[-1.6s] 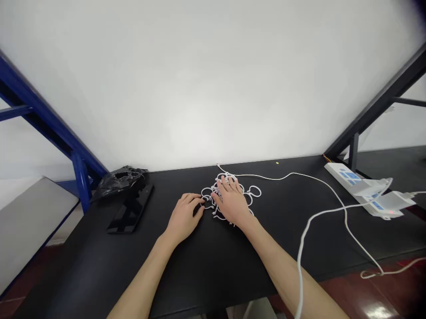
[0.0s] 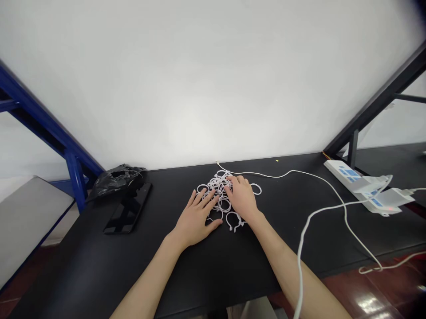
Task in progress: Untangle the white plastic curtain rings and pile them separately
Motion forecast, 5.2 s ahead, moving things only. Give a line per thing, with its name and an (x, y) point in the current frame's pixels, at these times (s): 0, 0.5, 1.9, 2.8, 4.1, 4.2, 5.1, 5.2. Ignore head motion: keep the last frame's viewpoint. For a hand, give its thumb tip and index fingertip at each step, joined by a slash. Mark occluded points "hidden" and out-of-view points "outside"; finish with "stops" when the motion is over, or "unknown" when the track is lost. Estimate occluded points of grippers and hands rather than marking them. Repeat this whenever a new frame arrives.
tangled pile of white curtain rings: (223, 193) (220, 195) (232, 192) stops
white plastic curtain ring: hidden hidden (193, 200) (193, 200) (194, 194) (193, 198) (194, 208) (194, 209)
left hand: (221, 220)/(220, 196) (207, 204)/(202, 185) (173, 229)/(175, 215) (162, 256)/(164, 237) (170, 243)/(170, 232) (184, 229)/(179, 211) (194, 214)/(193, 199) (194, 215)/(194, 200)
right hand: (227, 186)/(227, 178) (230, 180)/(231, 174) (240, 207)/(245, 190) (259, 230)/(262, 214) (195, 200)/(192, 200) (195, 202)/(192, 202) (194, 206)/(191, 203) (194, 206)/(190, 204)

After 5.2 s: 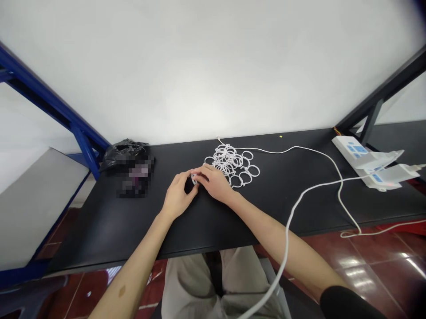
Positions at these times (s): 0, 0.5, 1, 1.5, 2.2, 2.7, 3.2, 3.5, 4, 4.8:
white plastic curtain ring: (194, 179) (194, 179) (169, 175) (165, 172) stops
white plastic curtain ring: hidden (209, 162) (209, 162) (206, 165) (193, 177) (194, 178) (171, 174) stops
white plastic curtain ring: hidden hidden hidden hidden hidden hidden hidden hidden (213, 163) (193, 179)
left hand: (195, 185)/(195, 172) (195, 184)/(194, 171) (177, 177)/(169, 168) (179, 178)/(175, 172) (196, 183)/(191, 167) (198, 183)/(195, 170) (175, 177)/(167, 169) (176, 178)/(168, 169) (174, 178)/(168, 169) (197, 184)/(195, 172)
right hand: (195, 177)/(191, 175) (194, 176)/(192, 176) (210, 166)/(213, 160) (208, 171)/(200, 170) (196, 174)/(194, 173) (199, 175)/(197, 178) (208, 167)/(211, 160) (212, 167)/(217, 159) (210, 163)/(209, 160) (196, 176)/(192, 175)

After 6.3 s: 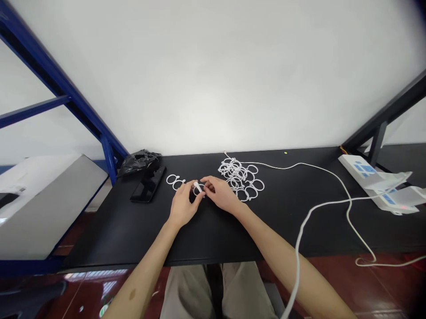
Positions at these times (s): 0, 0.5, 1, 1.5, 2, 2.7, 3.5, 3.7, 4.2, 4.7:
white plastic curtain ring: (198, 187) (198, 187) (199, 189) (200, 191) (179, 181) (182, 181) (182, 181) (182, 181) hidden hidden
white plastic curtain ring: (201, 185) (203, 185) (208, 186) (208, 185) (208, 184) (202, 190) (204, 191) (197, 186) (185, 181) hidden
white plastic curtain ring: hidden hidden hidden hidden hidden hidden hidden hidden (226, 171) (202, 180)
left hand: (202, 192)/(198, 182) (202, 192)/(197, 183) (202, 193)/(198, 182) (204, 195)/(203, 183) (180, 185)/(175, 173) (204, 195)/(204, 179) (205, 196)/(207, 185) (197, 190)/(198, 178) (188, 188)/(186, 177) (204, 193)/(197, 176)
right hand: (205, 188)/(200, 183) (205, 185)/(206, 185) (213, 178)/(211, 174) (204, 186)/(202, 190) (203, 187)/(210, 183) (207, 185)/(202, 185) (205, 187)/(205, 191) (205, 185)/(206, 179) (227, 172)/(223, 171) (205, 185)/(204, 183)

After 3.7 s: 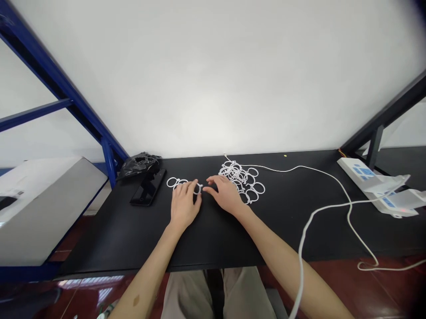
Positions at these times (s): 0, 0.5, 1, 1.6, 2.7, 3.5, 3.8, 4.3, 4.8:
white plastic curtain ring: (198, 189) (186, 184) hidden hidden hidden hidden hidden hidden hidden
white plastic curtain ring: hidden (227, 173) (203, 182) (203, 192) (185, 183) hidden hidden hidden hidden
white plastic curtain ring: hidden hidden hidden hidden hidden (233, 167) (223, 173) (210, 195) (197, 195)
left hand: (198, 193)/(199, 180) (189, 191)/(187, 180) (205, 196)/(198, 179) (205, 197)/(204, 185) (189, 190)/(185, 178) (202, 194)/(201, 186) (205, 195)/(203, 188) (209, 196)/(207, 200) (194, 189)/(198, 189)
right hand: (206, 187)/(207, 182) (228, 175)/(224, 173) (206, 187)/(206, 186) (203, 190)/(203, 191) (240, 175)/(238, 168) (239, 169)/(233, 165) (228, 171)/(222, 168) (213, 182)/(207, 179) (216, 183)/(210, 180)

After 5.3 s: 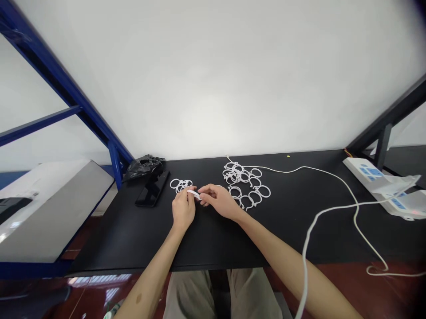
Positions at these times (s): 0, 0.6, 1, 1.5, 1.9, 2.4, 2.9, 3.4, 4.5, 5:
white plastic curtain ring: (194, 194) (206, 191) (205, 192) (205, 193) (205, 192) (190, 186) (183, 185) hidden hidden hidden
white plastic curtain ring: (216, 190) (216, 190) (216, 190) (216, 190) (216, 190) (216, 190) (212, 190) (208, 193) (183, 186) hidden
left hand: (189, 190)/(195, 188) (207, 197)/(208, 196) (206, 197)/(203, 186) (207, 198)/(205, 186) (207, 197)/(204, 186) (193, 189)/(186, 178) (183, 190)/(177, 180) (204, 198)/(201, 182) (187, 188)/(179, 181) (191, 190)/(187, 182)
right hand: (199, 195)/(197, 193) (209, 185)/(203, 184) (208, 190)/(199, 190) (207, 191)/(204, 194) (206, 191)/(203, 192) (206, 191)/(206, 181) (210, 192)/(209, 188) (207, 188)/(206, 188) (221, 180)/(223, 176) (228, 181)/(229, 182)

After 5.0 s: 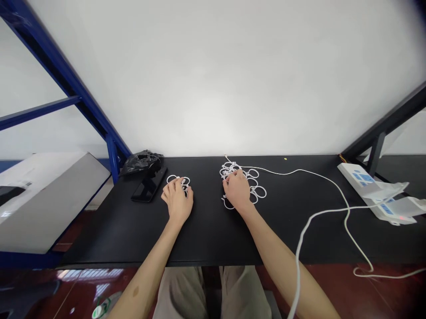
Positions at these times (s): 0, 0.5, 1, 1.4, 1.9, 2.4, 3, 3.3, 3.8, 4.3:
white plastic curtain ring: (228, 178) (199, 186) (199, 188) (202, 193) (197, 188) (180, 182) hidden hidden hidden hidden
white plastic curtain ring: hidden hidden hidden hidden hidden (230, 199) (234, 194) (234, 195) (221, 200) (220, 203)
left hand: (188, 187)/(185, 179) (202, 191)/(202, 180) (202, 193)/(202, 180) (206, 195)/(207, 185) (200, 190)/(198, 179) (180, 187)/(172, 177) (197, 191)/(200, 184) (203, 197)/(207, 197) (222, 214)/(222, 200) (219, 211)/(218, 209)
right hand: (225, 180)/(226, 181) (203, 193)/(201, 194) (204, 189)/(200, 183) (203, 189)/(203, 191) (204, 188)/(204, 182) (226, 194)/(231, 184) (229, 193)/(233, 191) (231, 193)/(233, 193) (226, 199)/(223, 199) (226, 197)/(226, 202)

